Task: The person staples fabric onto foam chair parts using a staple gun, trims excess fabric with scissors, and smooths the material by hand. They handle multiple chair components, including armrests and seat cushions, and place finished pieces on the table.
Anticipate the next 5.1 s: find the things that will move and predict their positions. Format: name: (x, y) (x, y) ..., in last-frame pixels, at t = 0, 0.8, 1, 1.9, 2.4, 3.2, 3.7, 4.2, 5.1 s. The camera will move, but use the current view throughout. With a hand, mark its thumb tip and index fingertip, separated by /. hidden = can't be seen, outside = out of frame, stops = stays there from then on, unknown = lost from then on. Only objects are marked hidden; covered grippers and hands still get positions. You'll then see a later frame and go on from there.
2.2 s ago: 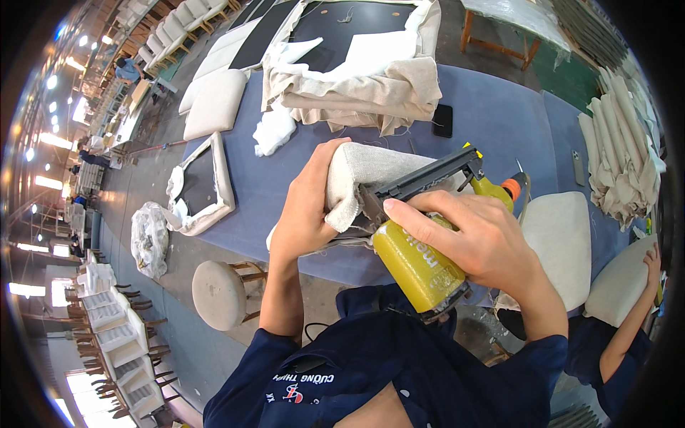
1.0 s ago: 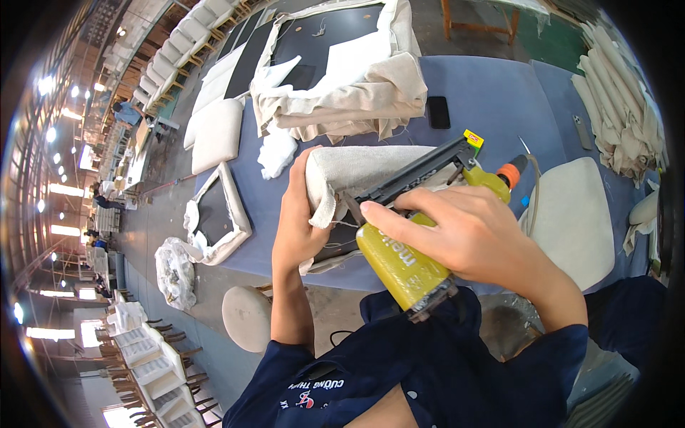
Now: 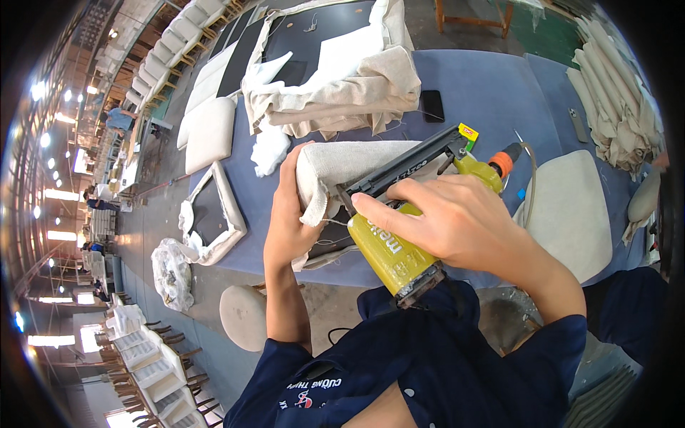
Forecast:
beige upholstered seat cushion: (334, 182) (336, 175) (345, 182) (343, 198) (337, 198) (315, 217) (323, 234) (308, 241) (297, 245)
yellow pneumatic staple gun: (405, 225) (398, 221) (409, 229) (455, 265) (485, 229) (460, 240) (404, 245) (287, 287) (290, 274)
left hand: (323, 195)/(307, 143) (322, 191)/(309, 136) (326, 191)/(304, 134) (257, 184)/(247, 164) (232, 202)/(230, 194) (232, 206)/(227, 204) (199, 240)/(242, 221) (235, 259)/(252, 258) (236, 271)/(233, 255)
right hand: (409, 222)/(366, 199) (403, 219)/(363, 193) (418, 224)/(380, 198) (456, 285)/(442, 247) (480, 238)/(487, 211) (456, 247)/(457, 232) (405, 263)/(391, 234) (292, 297)/(269, 278) (295, 287)/(279, 272)

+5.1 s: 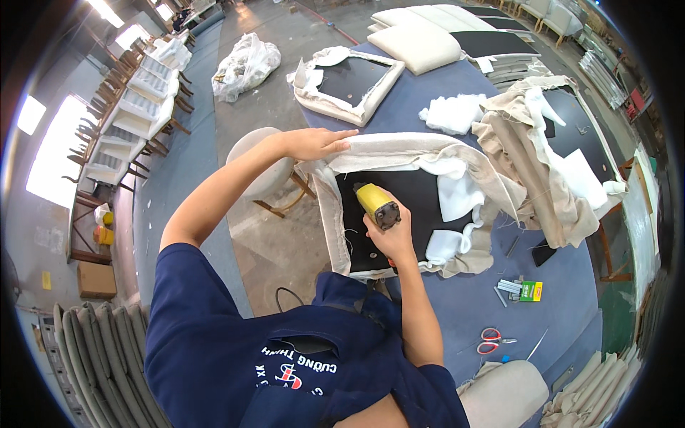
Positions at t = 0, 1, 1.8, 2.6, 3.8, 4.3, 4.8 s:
yellow pneumatic staple gun: (377, 205) (375, 191) (383, 201) (373, 198) (395, 203) (360, 206) (357, 204)
left hand: (351, 146)/(355, 132) (347, 170)/(362, 137) (346, 132)/(349, 152) (347, 171)/(371, 139) (338, 134)/(351, 149) (345, 164)/(362, 138) (343, 154)/(365, 140)
right hand: (366, 216)/(371, 192) (355, 200)/(368, 176) (361, 205)/(367, 188) (352, 208)/(365, 180) (371, 207)/(374, 193) (337, 219)/(354, 187) (333, 220)/(353, 182)

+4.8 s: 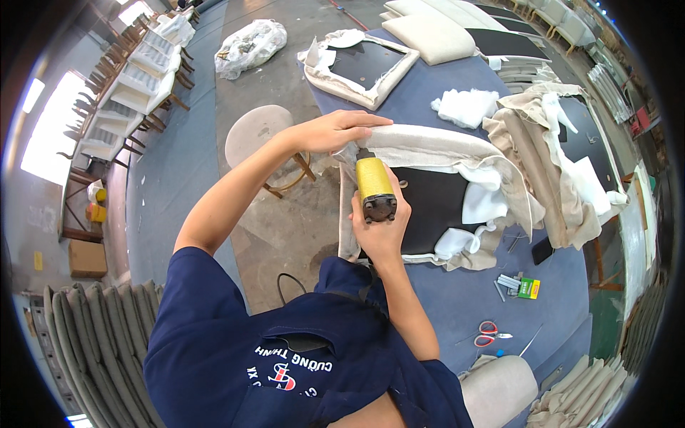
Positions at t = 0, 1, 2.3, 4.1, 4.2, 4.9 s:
beige upholstered seat cushion: (426, 193) (459, 207) (442, 183) (460, 179) (458, 179) (456, 188)
yellow pneumatic staple gun: (375, 187) (461, 323) (453, 327) stops
yellow and blue screwdriver: (528, 345) (528, 345) (528, 345) (535, 248) (541, 254) (539, 274)
left hand: (369, 134)/(391, 123) (426, 194)/(421, 149) (398, 121)/(390, 96) (461, 210)/(480, 162) (461, 211)/(479, 162) (470, 226)/(483, 175)
right hand: (354, 201)/(377, 164) (455, 330)/(475, 316) (489, 331)/(495, 336) (605, 288)/(598, 270) (605, 292)/(598, 274) (598, 316)/(595, 296)

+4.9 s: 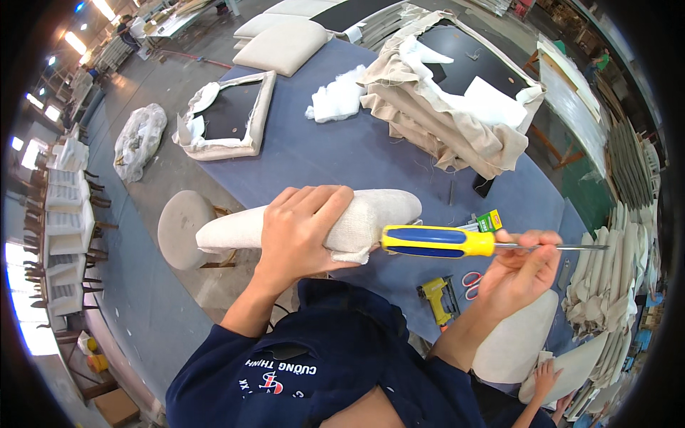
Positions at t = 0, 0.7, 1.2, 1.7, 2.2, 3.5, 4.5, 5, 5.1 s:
beige upholstered seat cushion: (332, 223) (326, 229) (330, 228) (315, 233) (300, 170) (330, 216) (334, 215) stops
yellow and blue screwdriver: (469, 243) (457, 233) (462, 234) (453, 255) (470, 277) (438, 325) (431, 344) (451, 327) (461, 320)
left hand: (368, 246)/(351, 195) (363, 262)/(344, 204) (363, 259)/(348, 204) (314, 258)/(300, 204) (276, 192)/(265, 159) (378, 231)/(389, 221) (372, 287)/(384, 282) (366, 280)/(382, 273) (366, 280)/(381, 273)
right hand: (556, 255)/(543, 236) (555, 238)/(540, 220) (569, 248)/(554, 228) (470, 230)/(461, 238) (489, 251)/(479, 257) (463, 312)/(453, 314) (459, 332)/(449, 332) (476, 304)/(467, 306) (488, 296)/(479, 298)

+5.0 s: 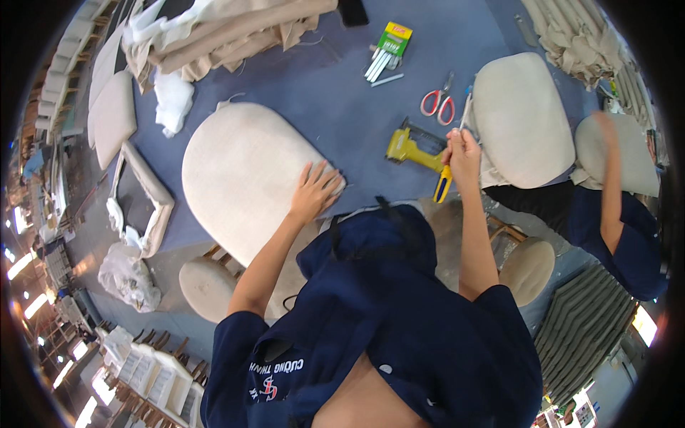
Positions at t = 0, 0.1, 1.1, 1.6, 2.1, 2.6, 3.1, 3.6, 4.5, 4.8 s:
beige upholstered seat cushion: (255, 180) (256, 178) (251, 177) (254, 179) (254, 180) (255, 180) (236, 185) (240, 183) (236, 184) (233, 181)
yellow and blue screwdriver: (446, 174) (452, 157) (408, 82) stops
left hand: (337, 196)/(342, 177) (336, 195)/(342, 178) (340, 194)/(344, 174) (333, 213)/(343, 186) (332, 210)/(341, 184) (224, 239)/(228, 243) (200, 259)/(200, 252) (206, 259)/(205, 252) (202, 261)/(203, 254) (200, 259)/(200, 252)
right hand: (454, 127)/(447, 137) (460, 109)/(453, 118) (420, 147)/(418, 141) (363, 179)/(357, 171) (353, 183)/(348, 170) (334, 196)/(333, 170) (309, 159)/(306, 145) (314, 166)/(314, 150) (307, 175)/(304, 147) (307, 172)/(303, 146)

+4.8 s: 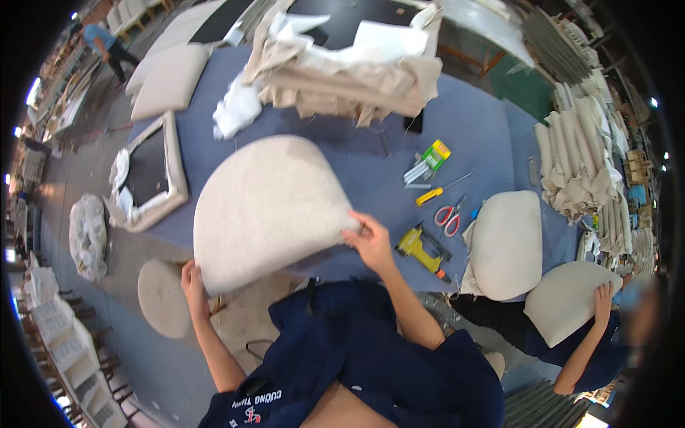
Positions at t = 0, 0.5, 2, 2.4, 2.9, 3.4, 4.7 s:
beige upholstered seat cushion: (270, 212) (263, 205) (274, 208) (268, 203) (269, 199) stops
left hand: (196, 264)/(196, 258) (188, 261)/(189, 257) (240, 258)/(230, 249) (353, 215)/(355, 207) (350, 224)/(357, 214) (351, 243)/(361, 222) (351, 242)/(357, 224)
right hand: (343, 233)/(345, 212) (339, 225)/(339, 202) (347, 226)/(353, 215) (350, 225)/(356, 222) (353, 224)/(357, 222) (361, 229)/(359, 225) (367, 221)/(367, 216)

